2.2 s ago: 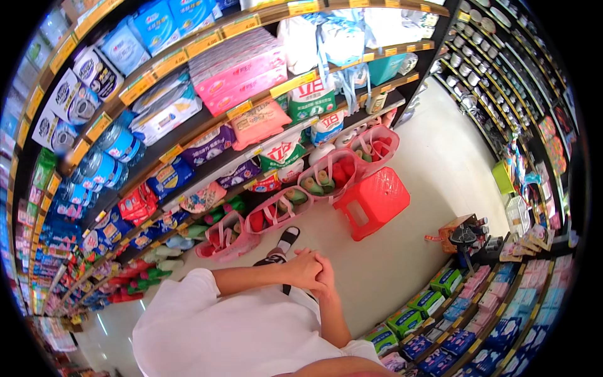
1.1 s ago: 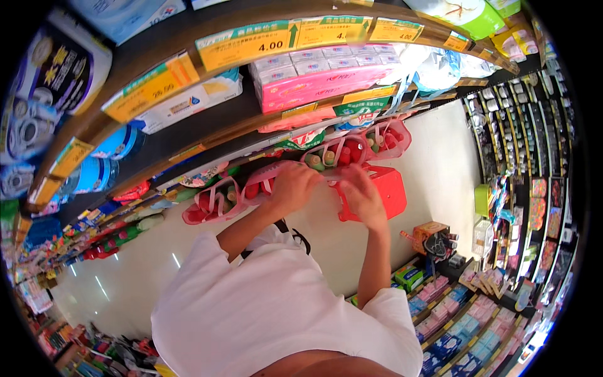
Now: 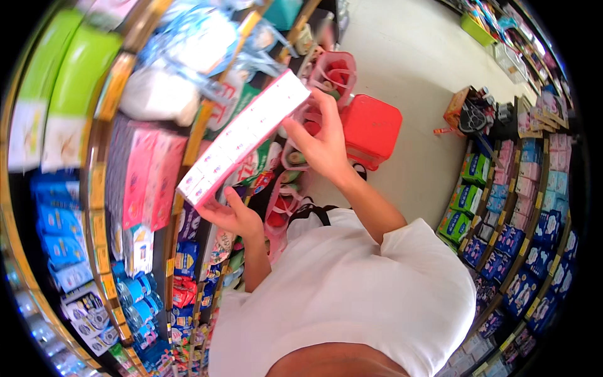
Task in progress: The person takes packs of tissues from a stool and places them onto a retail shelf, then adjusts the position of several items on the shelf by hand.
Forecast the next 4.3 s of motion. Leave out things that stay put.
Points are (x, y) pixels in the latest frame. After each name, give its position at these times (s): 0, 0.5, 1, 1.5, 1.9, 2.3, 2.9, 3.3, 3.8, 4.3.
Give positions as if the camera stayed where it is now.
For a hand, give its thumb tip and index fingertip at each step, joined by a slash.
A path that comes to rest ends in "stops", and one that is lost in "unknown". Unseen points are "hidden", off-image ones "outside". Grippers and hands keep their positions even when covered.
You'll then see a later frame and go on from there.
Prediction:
pink tissue multipack: (245, 138) (388, 108) (379, 117) (376, 112) (378, 109) (377, 112) stops
left hand: (229, 187)/(196, 189) (360, 114)/(345, 100) (362, 114)/(354, 110) (362, 109)/(351, 102) (360, 105)/(349, 96) (371, 122)/(366, 121) stops
right hand: (288, 125)/(307, 90) (410, 127)/(423, 121) (397, 130)/(402, 131) (395, 124)/(401, 126) (398, 121)/(403, 124) (379, 127)/(383, 129) (375, 121)/(379, 127) stops

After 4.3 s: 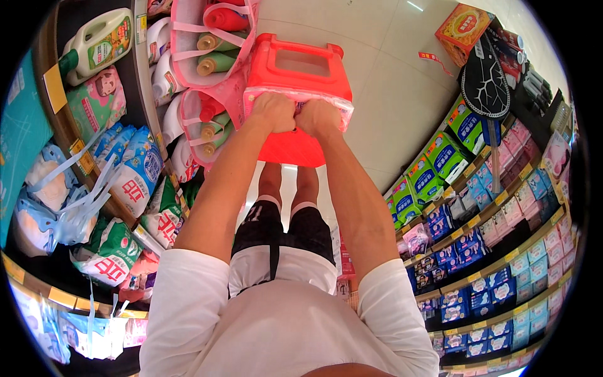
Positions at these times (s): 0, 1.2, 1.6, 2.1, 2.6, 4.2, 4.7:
left hand: (285, 121)/(281, 116) (285, 121)/(280, 116) (286, 120)/(280, 116) (289, 114)/(282, 110) (276, 118)/(266, 113) (242, 212)/(243, 208) (187, 262)/(183, 254)
right hand: (302, 118)/(310, 119) (298, 120)/(309, 117) (300, 119)/(310, 118) (303, 113)/(311, 110) (313, 117)/(321, 116) (330, 173)/(331, 164) (182, 233)/(184, 223)

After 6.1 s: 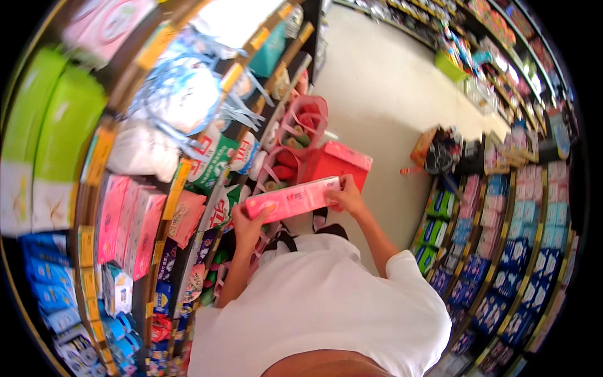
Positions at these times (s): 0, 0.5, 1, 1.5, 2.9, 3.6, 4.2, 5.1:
pink tissue multipack: (293, 200) (340, 197) (339, 179) (341, 175) hidden (343, 171) stops
pink tissue multipack: (132, 226) (132, 226) (132, 226) (132, 226) (132, 226) (164, 230) (327, 204) (336, 187)
left hand: (265, 210)/(249, 206) (322, 190)/(310, 183) (323, 174)/(315, 167) (322, 169)/(315, 158) (168, 267)/(158, 277) (164, 257)/(145, 272) (306, 206)/(290, 192) (317, 185)/(306, 178)
right hand: (324, 192)/(337, 183) (360, 201)/(369, 201) (355, 184)/(361, 183) (359, 179)/(366, 174) (198, 193)/(189, 179) (200, 202)/(198, 168) (345, 209)/(359, 206) (353, 197)/(357, 197)

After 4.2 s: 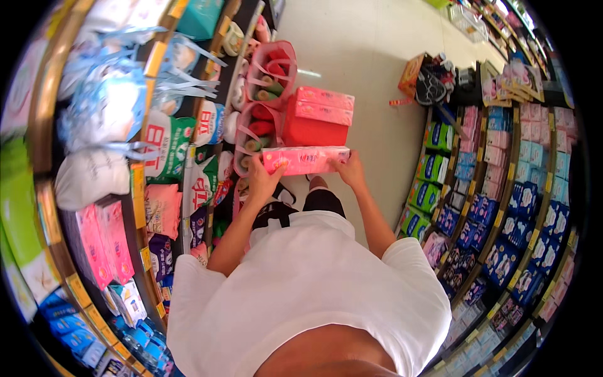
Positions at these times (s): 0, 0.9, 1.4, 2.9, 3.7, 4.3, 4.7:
pink tissue multipack: (305, 160) (318, 134) stops
pink tissue multipack: (116, 241) (116, 241) (116, 241) (116, 241) (116, 241) (121, 243) (217, 170)
left hand: (283, 167)/(262, 155) (298, 135)/(285, 129) (300, 123)/(288, 109) (265, 177)/(255, 173) (145, 272)/(136, 278) (140, 266)/(134, 277) (202, 200)/(183, 201)
right hand: (329, 160)/(345, 154) (340, 141)/(345, 140) (343, 123)/(352, 118) (332, 144)/(335, 142) (136, 207)/(125, 190) (133, 203)/(121, 179) (262, 149)/(272, 127)

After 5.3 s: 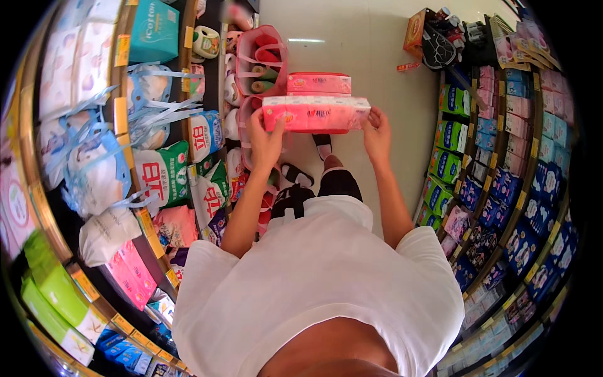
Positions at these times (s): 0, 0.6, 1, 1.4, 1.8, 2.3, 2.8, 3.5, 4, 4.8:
pink tissue multipack: (316, 113) (322, 87) (319, 84) stops
pink tissue multipack: (125, 280) (125, 280) (125, 280) (125, 280) (125, 280) (125, 280) (134, 278) (169, 265) (249, 167) (330, 120)
left hand: (281, 120)/(264, 111) (296, 88)/(286, 83) (289, 87)/(282, 83) (281, 111)/(275, 110) (245, 161)/(243, 158) (179, 257)/(172, 255) (150, 288)/(146, 295) (177, 285)/(171, 291) (218, 188)/(196, 185) (303, 122)/(292, 118)
right hand: (362, 117)/(370, 107) (355, 91)/(359, 85) (351, 87)/(353, 83) (339, 87)/(344, 83) (268, 108)/(271, 100) (170, 221)/(160, 211) (128, 246)/(110, 228) (185, 233)/(174, 223) (311, 160)/(311, 151) (361, 125)/(363, 122)

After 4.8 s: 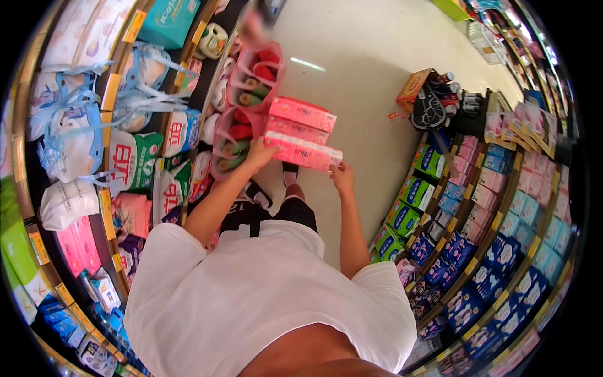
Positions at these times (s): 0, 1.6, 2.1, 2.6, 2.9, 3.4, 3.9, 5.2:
pink tissue multipack: (302, 152) (242, 213) stops
left hand: (277, 147)/(268, 140) outside unknown

